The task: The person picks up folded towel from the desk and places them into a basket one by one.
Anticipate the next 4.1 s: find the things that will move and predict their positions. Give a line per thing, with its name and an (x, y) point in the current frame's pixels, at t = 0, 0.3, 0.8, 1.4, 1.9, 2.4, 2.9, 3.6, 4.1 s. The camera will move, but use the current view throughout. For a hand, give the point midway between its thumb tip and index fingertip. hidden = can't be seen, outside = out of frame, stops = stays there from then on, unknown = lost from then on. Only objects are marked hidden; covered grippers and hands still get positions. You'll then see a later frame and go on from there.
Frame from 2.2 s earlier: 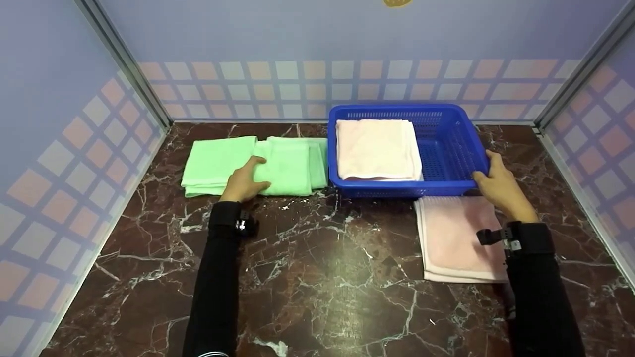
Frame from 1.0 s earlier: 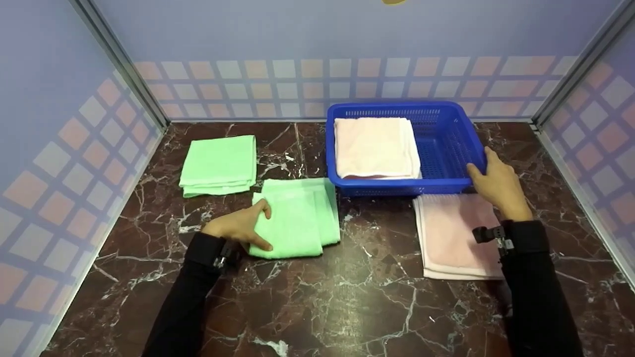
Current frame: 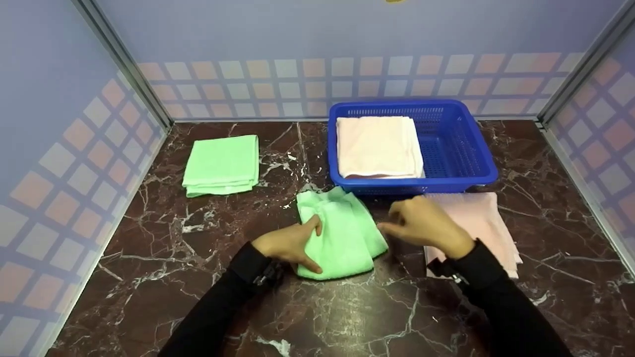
folded green towel: (339, 233) (353, 240) (358, 240) (389, 206) (442, 136) (444, 148) (441, 150) (450, 152) (450, 152)
left hand: (317, 249) (328, 253) (338, 239) (373, 216) (420, 158) (426, 181) (423, 180) (411, 181) (305, 156)
right hand: (383, 220) (373, 216) (366, 227) (396, 201) (454, 137) (449, 151) (447, 161) (470, 141) (468, 142)

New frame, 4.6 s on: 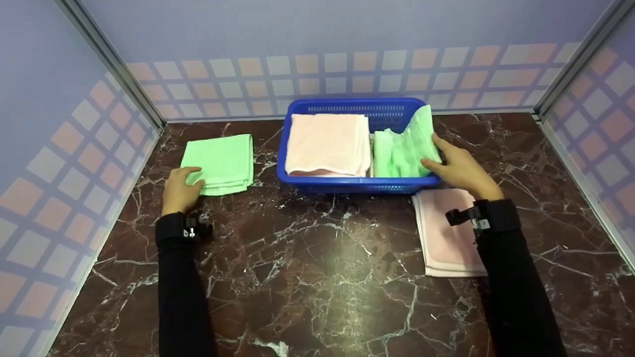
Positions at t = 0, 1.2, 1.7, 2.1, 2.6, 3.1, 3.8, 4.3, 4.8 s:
folded green towel: (218, 165) (232, 216) (290, 239) (352, 246) (354, 247) (354, 247) (354, 248) (361, 236) (384, 158)
left hand: (199, 171) (212, 218) (268, 238) (328, 243) (324, 231) (319, 233) (324, 228) (329, 222) (344, 159)

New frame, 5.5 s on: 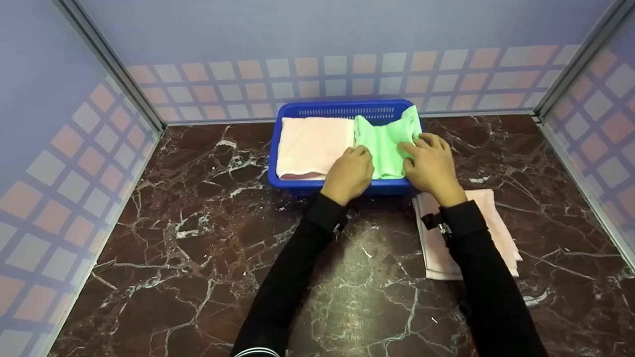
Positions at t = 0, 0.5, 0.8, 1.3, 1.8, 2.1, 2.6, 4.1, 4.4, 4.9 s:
folded pink towel: (464, 234) (464, 234) (464, 234) (464, 234) (464, 234) (445, 234) (388, 243) (369, 240) (368, 242) (370, 248)
left hand: (367, 157) (374, 163) (377, 161) (312, 154) unknown
right hand: (399, 147) (390, 154) (391, 150) (421, 144) (479, 204) (467, 208) (411, 214) (391, 212) stops

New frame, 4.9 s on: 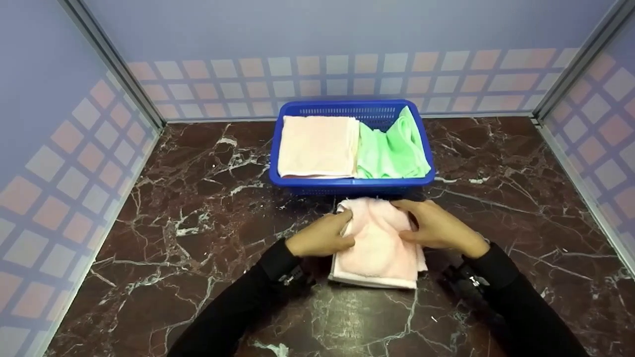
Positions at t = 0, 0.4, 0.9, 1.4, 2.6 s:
folded pink towel: (377, 243) (382, 223) (379, 179) (393, 143) (382, 147)
left hand: (349, 230) (349, 213) (342, 172) (362, 140) (366, 157)
right hand: (391, 214) (398, 203) (403, 175) (411, 133) (395, 153)

